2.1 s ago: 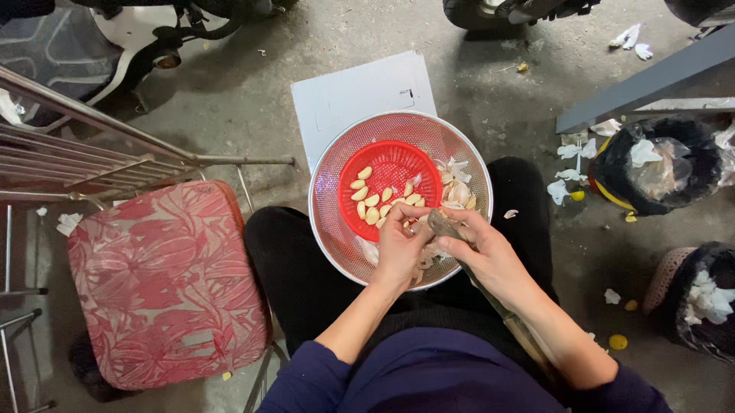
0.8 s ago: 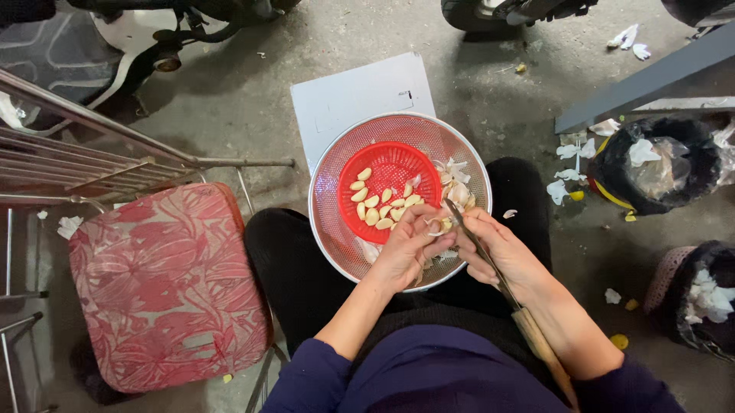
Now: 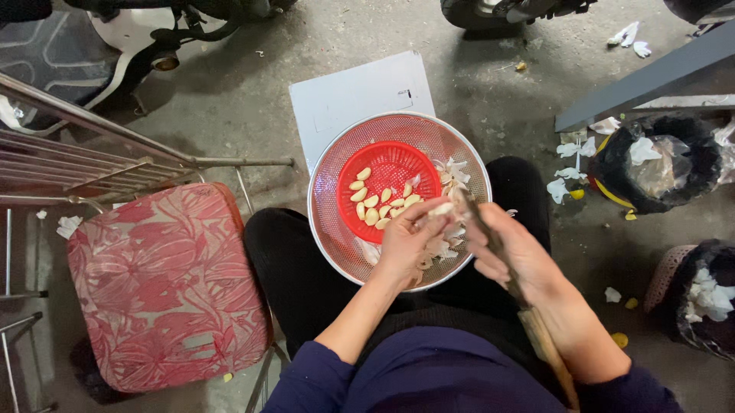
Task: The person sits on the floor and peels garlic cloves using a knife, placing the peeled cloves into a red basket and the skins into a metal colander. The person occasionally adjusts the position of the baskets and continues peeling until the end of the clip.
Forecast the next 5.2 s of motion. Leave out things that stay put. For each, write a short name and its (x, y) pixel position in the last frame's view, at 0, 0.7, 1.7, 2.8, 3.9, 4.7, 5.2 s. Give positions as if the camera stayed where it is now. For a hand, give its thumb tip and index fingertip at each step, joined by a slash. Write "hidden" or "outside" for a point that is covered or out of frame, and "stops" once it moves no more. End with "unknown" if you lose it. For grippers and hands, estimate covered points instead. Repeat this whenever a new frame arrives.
wooden-handled knife: (523, 303) (515, 307) (515, 317) (531, 313) (517, 315) (517, 315) (511, 320)
garlic clove: (440, 209) (433, 213) (434, 215) (379, 182) stops
garlic clove: (407, 189) (407, 189) (407, 189) (407, 189) hidden hidden (426, 208)
left hand: (445, 218)/(440, 197) (440, 222)/(426, 208) (436, 224)/(423, 190) (417, 210)/(412, 214) (389, 192)/(388, 195) (424, 227)/(429, 191) (431, 219)/(420, 189)
right hand: (479, 207)/(473, 217) (467, 227)/(455, 202) (456, 236)/(441, 208) (480, 222)/(465, 199) (461, 229)/(448, 208) (464, 229)/(452, 201) (451, 240)/(441, 203)

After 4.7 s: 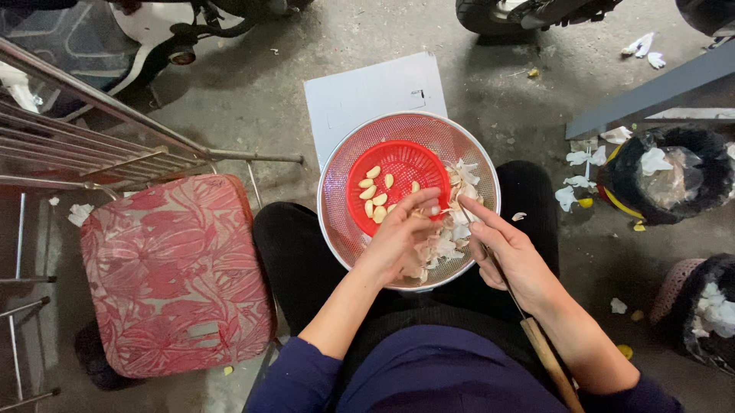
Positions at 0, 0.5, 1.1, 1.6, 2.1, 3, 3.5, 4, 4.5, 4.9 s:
garlic clove: hidden (436, 205) (438, 204) (439, 204) (442, 207) (447, 204) (439, 201) (458, 211) (444, 206) (442, 205)
left hand: (433, 224)/(439, 189) (441, 216)/(430, 186) (442, 216)/(433, 196) (443, 216)/(434, 195) (440, 209)/(438, 191) (450, 212)/(445, 190) (441, 205)/(433, 188) (457, 216)/(452, 201) (436, 208)/(431, 197) (442, 214)/(435, 197)
right hand: (473, 227)/(462, 199) (461, 237)/(451, 200) (459, 234)/(450, 200) (465, 229)/(452, 200) (467, 231)/(451, 205) (475, 228)/(455, 204) (496, 221)/(478, 198) (478, 227)/(460, 199) (493, 220)/(475, 192) (470, 227)/(465, 188)

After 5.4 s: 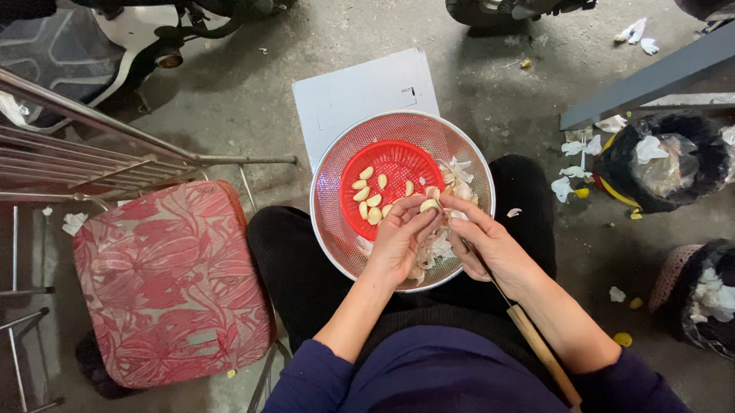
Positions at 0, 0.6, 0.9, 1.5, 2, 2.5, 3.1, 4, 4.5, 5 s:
wooden-handled knife: (510, 304) (528, 302) (522, 313) (520, 317) (518, 320) (517, 317) (526, 319) (527, 316) stops
garlic clove: (428, 205) (412, 208) (398, 197) stops
garlic clove: hidden hidden (442, 200) (446, 205) (446, 211) (445, 213) (448, 215) (449, 215) (454, 209) (455, 213)
left hand: (431, 212)/(424, 198) (408, 210)/(408, 192) (437, 208)/(437, 182) (448, 209)/(450, 194) (441, 206)/(447, 202) (440, 213)/(446, 211) (441, 211)/(446, 210) (442, 212)/(447, 210) (454, 214)/(450, 200) (452, 215)/(452, 201)
right hand: (453, 222)/(440, 199) (475, 208)/(455, 189) (468, 219)/(446, 200) (465, 236)/(461, 191) (456, 246)/(453, 206) (451, 249)/(449, 207) (468, 238)/(452, 210) (466, 236)/(454, 208) (486, 219)/(469, 195) (484, 219)/(463, 203)

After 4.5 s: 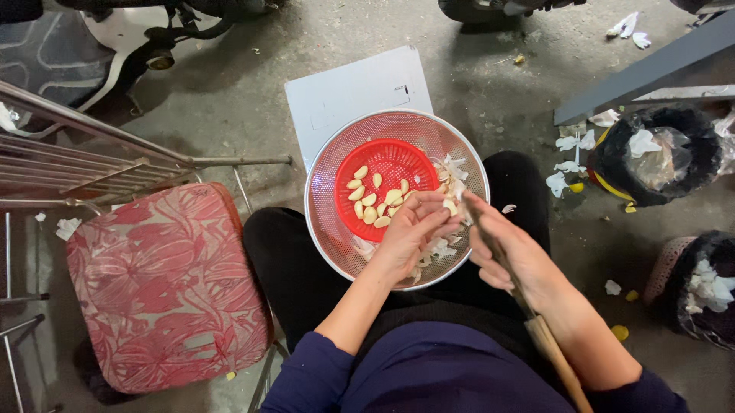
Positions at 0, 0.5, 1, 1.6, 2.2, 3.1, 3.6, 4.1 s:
wooden-handled knife: (529, 312) (528, 312) (530, 315) (528, 313) (522, 299) (518, 261) (521, 272) (527, 289)
garlic clove: (449, 206) (450, 211) (451, 209) (436, 200) (446, 188) (419, 202) hidden hidden
left hand: (448, 212)/(444, 198) (446, 214)/(446, 199) (452, 217)/(450, 200) (429, 206)/(428, 198) (435, 185)/(438, 180) (417, 213)/(419, 197) (421, 209)/(417, 207) (420, 188)/(412, 179)
right hand: (480, 216)/(463, 193) (478, 216)/(457, 200) (479, 218)/(459, 204) (489, 217)/(464, 209) (473, 199)/(457, 180) (467, 177)/(458, 170) (471, 184)/(459, 168) (481, 192)/(461, 180)

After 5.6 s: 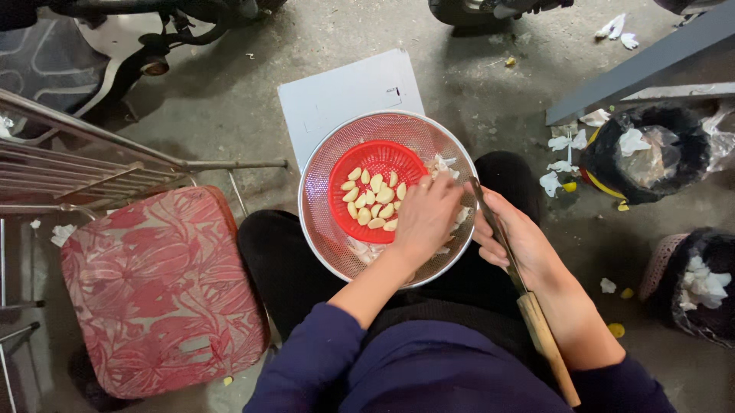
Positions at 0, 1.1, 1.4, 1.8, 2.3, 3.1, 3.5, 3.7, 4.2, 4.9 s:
wooden-handled knife: (524, 291) (506, 298) (494, 304) (495, 307) (497, 306) (502, 298) (510, 297) (509, 299) (510, 301) (518, 298)
left hand: (458, 206)/(458, 196) (441, 209)/(437, 200) (429, 209)/(427, 198) (432, 211)/(425, 197) (434, 210)/(425, 204) (436, 210)/(428, 201) (438, 209)/(433, 190) (440, 211)/(433, 192) (433, 205)/(429, 192) (443, 213)/(443, 206)
right hand: (484, 194)/(463, 181) (459, 212)/(450, 184) (434, 231)/(434, 194) (434, 231)/(435, 192) (434, 226)/(430, 199) (449, 214)/(441, 204) (461, 208)/(449, 204) (460, 210)/(448, 206) (462, 218)/(450, 193) (476, 211)/(461, 190)

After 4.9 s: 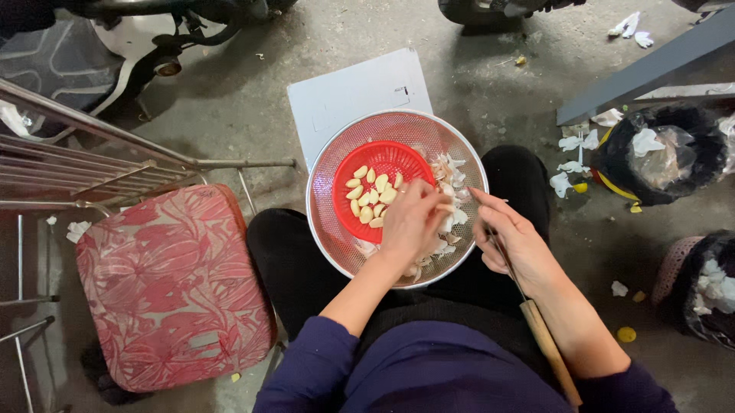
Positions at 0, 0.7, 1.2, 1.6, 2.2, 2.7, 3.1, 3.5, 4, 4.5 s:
left hand: (450, 213)/(450, 205) (439, 201)/(447, 193) (449, 212)/(449, 199) (444, 201)/(445, 188) (448, 199)/(453, 186) (447, 199)/(454, 186) (444, 199)/(446, 184) (448, 199)/(449, 189) (447, 200)/(445, 190) (447, 200)/(445, 195)
right hand: (482, 210)/(468, 189) (467, 221)/(454, 192) (474, 218)/(462, 189) (465, 226)/(452, 197) (479, 217)/(453, 199) (484, 205)/(478, 235) (472, 217)/(453, 191) (473, 209)/(451, 193) (468, 211)/(452, 189) (464, 215)/(452, 190)

